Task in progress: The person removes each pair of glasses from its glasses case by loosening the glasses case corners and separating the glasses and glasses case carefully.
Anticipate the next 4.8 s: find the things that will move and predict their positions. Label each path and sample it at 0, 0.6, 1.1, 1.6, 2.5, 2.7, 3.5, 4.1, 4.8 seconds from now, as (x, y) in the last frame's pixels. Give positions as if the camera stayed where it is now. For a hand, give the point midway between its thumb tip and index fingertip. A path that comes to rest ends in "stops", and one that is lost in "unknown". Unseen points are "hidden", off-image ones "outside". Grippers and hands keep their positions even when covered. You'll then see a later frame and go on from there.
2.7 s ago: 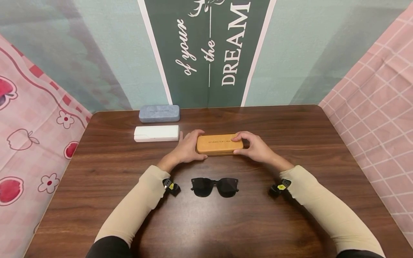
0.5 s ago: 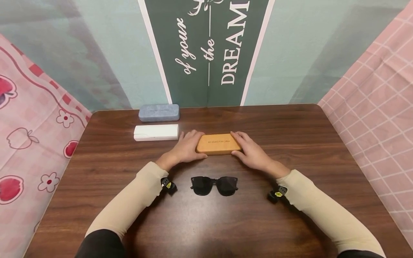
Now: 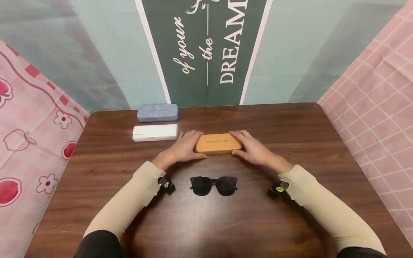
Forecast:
orange glasses case: (218, 143) (219, 144) (220, 139) (226, 127) (239, 115) stops
left hand: (210, 146) (209, 146) (210, 140) (217, 129) (230, 116) (231, 114) stops
right hand: (235, 143) (235, 142) (237, 137) (246, 126) (257, 113) stops

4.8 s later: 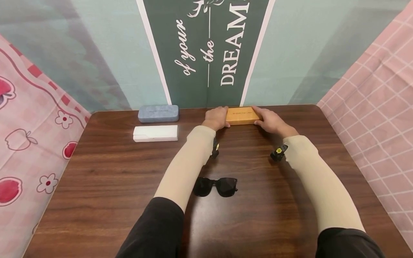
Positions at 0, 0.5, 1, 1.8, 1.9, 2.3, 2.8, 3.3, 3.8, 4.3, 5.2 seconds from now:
left hand: (234, 117) (233, 116) (233, 115) (233, 115) (233, 115) (234, 114) (236, 111) (230, 112) (222, 118) (212, 119) unknown
right hand: (259, 113) (259, 113) (259, 113) (258, 114) (258, 114) (258, 114) (258, 111) (253, 112) (247, 114) (241, 116) (223, 122)

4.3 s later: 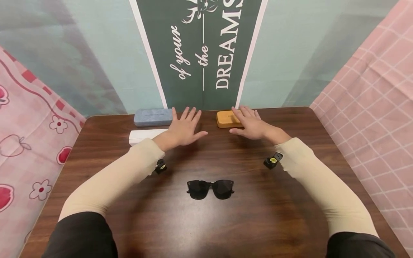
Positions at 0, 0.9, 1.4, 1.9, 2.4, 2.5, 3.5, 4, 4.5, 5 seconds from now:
white glasses case: (147, 136) (147, 136) (147, 136) (147, 136) (147, 136) (147, 136) (155, 137) (155, 137) (157, 140) (157, 139)
right hand: (236, 118) (219, 124) unknown

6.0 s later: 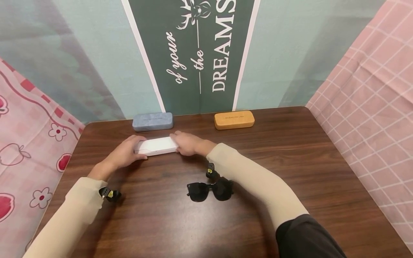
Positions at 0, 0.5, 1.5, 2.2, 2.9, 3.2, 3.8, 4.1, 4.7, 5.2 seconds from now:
white glasses case: (157, 146) (161, 146) (179, 144) (194, 148) (203, 147) stops
left hand: (148, 149) (152, 148) (170, 145) (186, 151) (195, 150) (195, 148) stops
right hand: (175, 142) (179, 142) (197, 140) (213, 145) (221, 146) (220, 145) (219, 144) (219, 144) (220, 141) (220, 141)

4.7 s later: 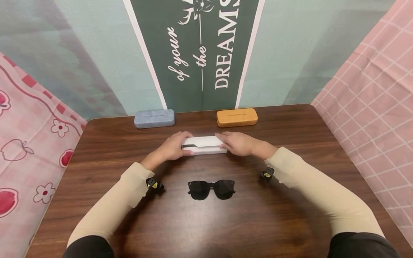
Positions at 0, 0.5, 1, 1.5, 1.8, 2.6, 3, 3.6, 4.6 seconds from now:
right hand: (222, 140) (222, 140) (222, 133) (222, 130) (222, 129) (222, 128) (222, 128) (214, 128) (206, 142)

